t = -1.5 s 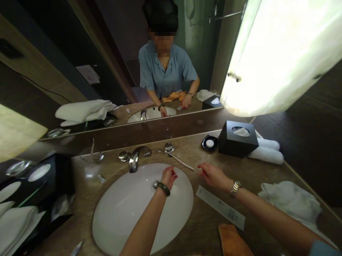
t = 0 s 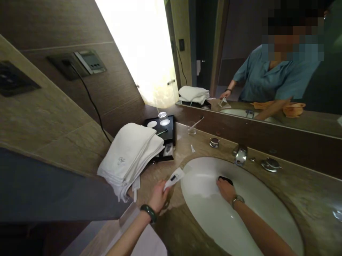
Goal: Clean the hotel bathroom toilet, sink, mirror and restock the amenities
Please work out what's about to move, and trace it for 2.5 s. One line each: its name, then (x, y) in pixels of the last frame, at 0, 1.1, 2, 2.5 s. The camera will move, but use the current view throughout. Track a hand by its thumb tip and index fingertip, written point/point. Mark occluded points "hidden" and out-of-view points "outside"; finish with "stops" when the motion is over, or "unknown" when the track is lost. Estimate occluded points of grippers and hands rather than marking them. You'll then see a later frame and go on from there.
long white amenity wrapper: (174, 178) (174, 178) (168, 123) (105, 139)
white toothbrush: hidden (156, 178) (134, 172) (113, 166)
mint green toothbrush: (162, 132) (162, 132) (144, 150) (126, 168)
small white toothpaste tube: (193, 149) (193, 149) (180, 165) (170, 177)
left hand: (168, 186)/(170, 188) (170, 186)/(173, 186) (160, 128)/(161, 128) (123, 148)/(127, 152)
right hand: (219, 187)/(213, 186) (203, 144)/(205, 143) (174, 150)/(173, 150) (173, 175)/(173, 177)

